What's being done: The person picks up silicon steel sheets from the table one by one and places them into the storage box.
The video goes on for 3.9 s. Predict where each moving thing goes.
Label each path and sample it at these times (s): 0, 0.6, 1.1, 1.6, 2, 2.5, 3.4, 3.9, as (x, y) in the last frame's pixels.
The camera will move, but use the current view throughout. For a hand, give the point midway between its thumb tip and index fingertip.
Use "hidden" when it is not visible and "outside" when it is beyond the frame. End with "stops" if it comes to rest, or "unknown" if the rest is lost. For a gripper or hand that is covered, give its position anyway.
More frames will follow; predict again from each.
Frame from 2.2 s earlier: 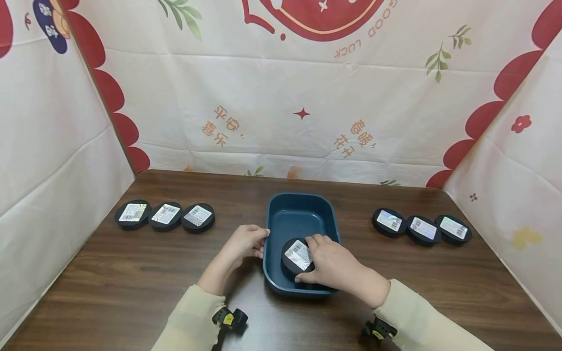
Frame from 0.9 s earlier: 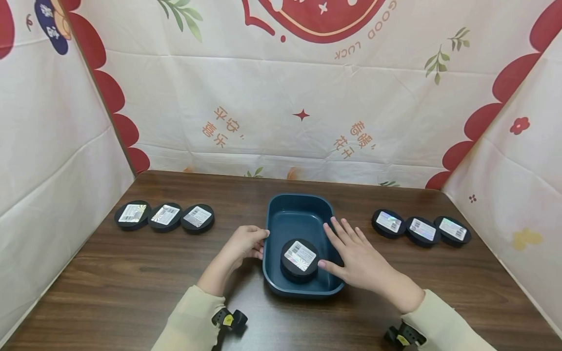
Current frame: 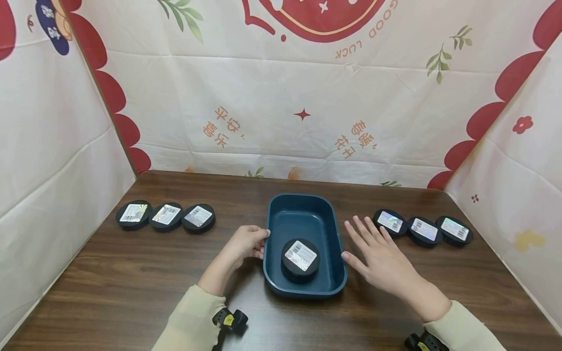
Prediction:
right hand: (352, 238) (366, 238) (388, 238) (406, 235) (421, 235) (446, 233) (469, 232) (470, 226)

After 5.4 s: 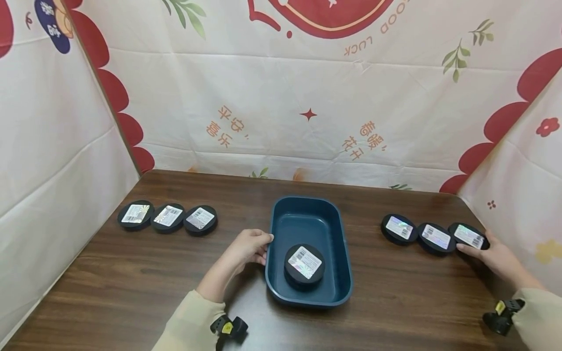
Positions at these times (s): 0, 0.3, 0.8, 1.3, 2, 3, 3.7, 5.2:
black round disc with label: (468, 237) (470, 240) (475, 243) (477, 246) (478, 249) (482, 240) (446, 235) (360, 239)
right hand: (486, 235) (481, 239) (488, 245) (489, 247) (492, 250) (490, 240) (452, 233) (366, 237)

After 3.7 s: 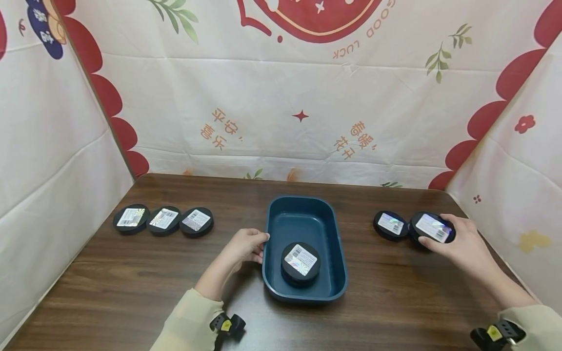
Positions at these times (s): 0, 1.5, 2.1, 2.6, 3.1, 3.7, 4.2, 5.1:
black round disc with label: (433, 228) (353, 234) (326, 237) (309, 248) (303, 253) stops
right hand: (440, 226) (358, 232) (332, 237) (316, 247) (309, 252) (308, 255) (308, 256) (326, 247)

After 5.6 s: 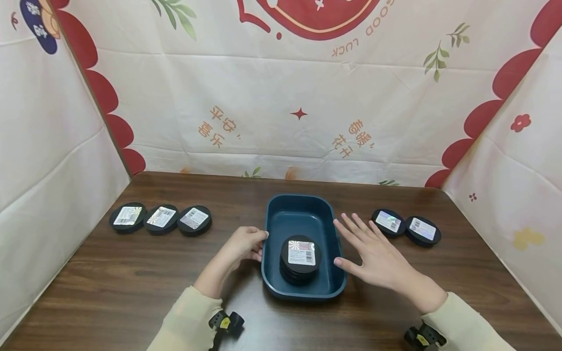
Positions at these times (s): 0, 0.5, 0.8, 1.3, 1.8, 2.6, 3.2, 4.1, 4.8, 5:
right hand: (344, 241) (360, 239) (372, 238) (393, 236) (408, 235) (429, 227) (435, 227) (434, 227) (433, 231) (436, 233)

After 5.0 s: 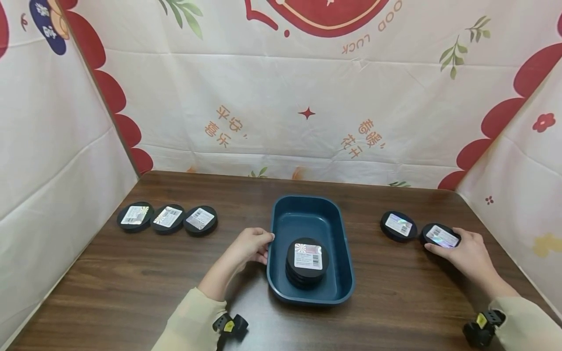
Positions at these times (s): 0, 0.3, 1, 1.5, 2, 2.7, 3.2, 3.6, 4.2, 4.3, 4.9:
black round disc with label: (441, 238) (447, 238) (445, 234) (425, 230) (412, 231) (388, 233) (362, 232) (340, 237) (317, 248) (316, 248) (309, 252)
right hand: (450, 238) (456, 237) (453, 232) (432, 228) (419, 229) (393, 232) (367, 230) (346, 235) (324, 247) (322, 247) (315, 251)

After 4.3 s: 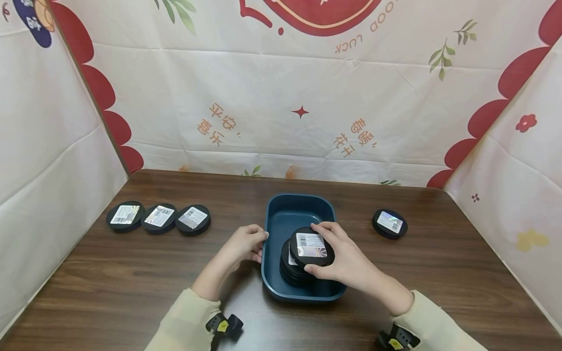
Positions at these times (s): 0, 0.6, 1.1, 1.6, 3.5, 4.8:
right hand: (317, 245) (310, 249) (309, 248) (308, 249) (355, 242) (389, 230)

